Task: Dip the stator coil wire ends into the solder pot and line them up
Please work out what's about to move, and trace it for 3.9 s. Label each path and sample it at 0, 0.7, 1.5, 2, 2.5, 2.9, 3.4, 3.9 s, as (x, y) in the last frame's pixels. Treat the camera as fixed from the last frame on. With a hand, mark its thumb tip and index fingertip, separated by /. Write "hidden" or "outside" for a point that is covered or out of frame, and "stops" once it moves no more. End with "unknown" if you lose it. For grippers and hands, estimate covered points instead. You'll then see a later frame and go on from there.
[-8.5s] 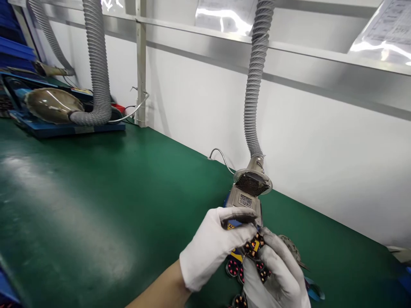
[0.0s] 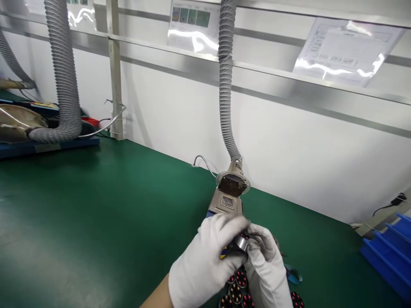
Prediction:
stator with red windings: (240, 241) (235, 238) (231, 234) (241, 239) (236, 242) (236, 239) (238, 234) (233, 244)
left hand: (239, 249)/(244, 220) (225, 234)/(235, 234) (228, 230)/(231, 223) (232, 253)/(242, 222) (221, 224)/(220, 221) (220, 228)/(220, 219) (214, 224)/(213, 221) (210, 213)/(213, 212)
right hand: (252, 239)/(253, 230) (275, 239)/(270, 232) (238, 237)/(232, 225) (254, 232)/(234, 230) (248, 236)/(230, 229) (244, 230)/(234, 227) (237, 239)/(242, 225) (223, 248)/(239, 242)

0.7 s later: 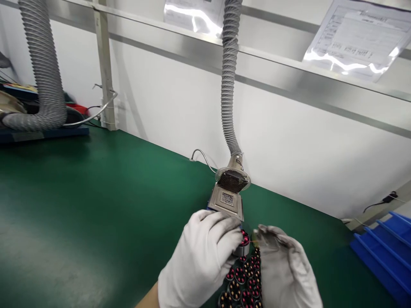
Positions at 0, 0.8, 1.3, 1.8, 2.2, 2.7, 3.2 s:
left hand: (230, 238)/(241, 238) (233, 234)/(237, 227) (237, 258)/(248, 225) (226, 229)/(225, 225) (225, 233)/(225, 223) (220, 231)/(219, 227) (215, 217)/(218, 215)
right hand: (283, 243)/(277, 235) (244, 241)/(236, 227) (260, 235)/(239, 232) (254, 240)/(234, 232) (248, 231)/(237, 227) (241, 242)/(246, 226) (227, 251)/(247, 249)

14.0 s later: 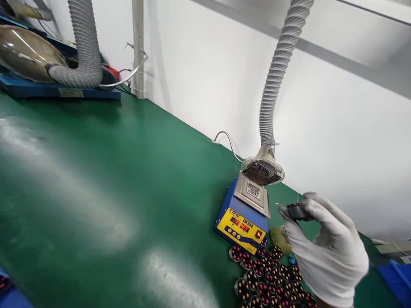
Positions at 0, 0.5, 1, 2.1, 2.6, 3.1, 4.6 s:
stator with red windings: (298, 211) (297, 276) outside hidden hidden hidden hidden
stator with red windings: hidden outside outside outside outside outside (302, 265)
right hand: (286, 215)/(305, 203) (309, 303)/(302, 267) (261, 302)/(230, 284) unknown

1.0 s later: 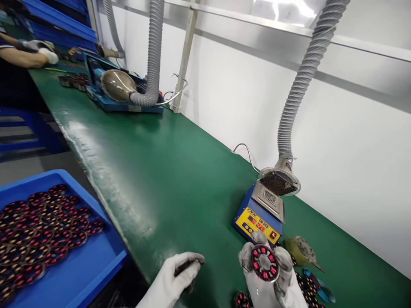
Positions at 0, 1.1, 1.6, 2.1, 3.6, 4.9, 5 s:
stator with red windings: (242, 300) (242, 300) (242, 300) (236, 297) (306, 237) (295, 233) (295, 230)
left hand: (198, 264)/(202, 263) outside outside/(96, 300) (231, 302)/(235, 298) (296, 228)/(307, 234) (297, 212)/(293, 209) (311, 231)/(307, 223)

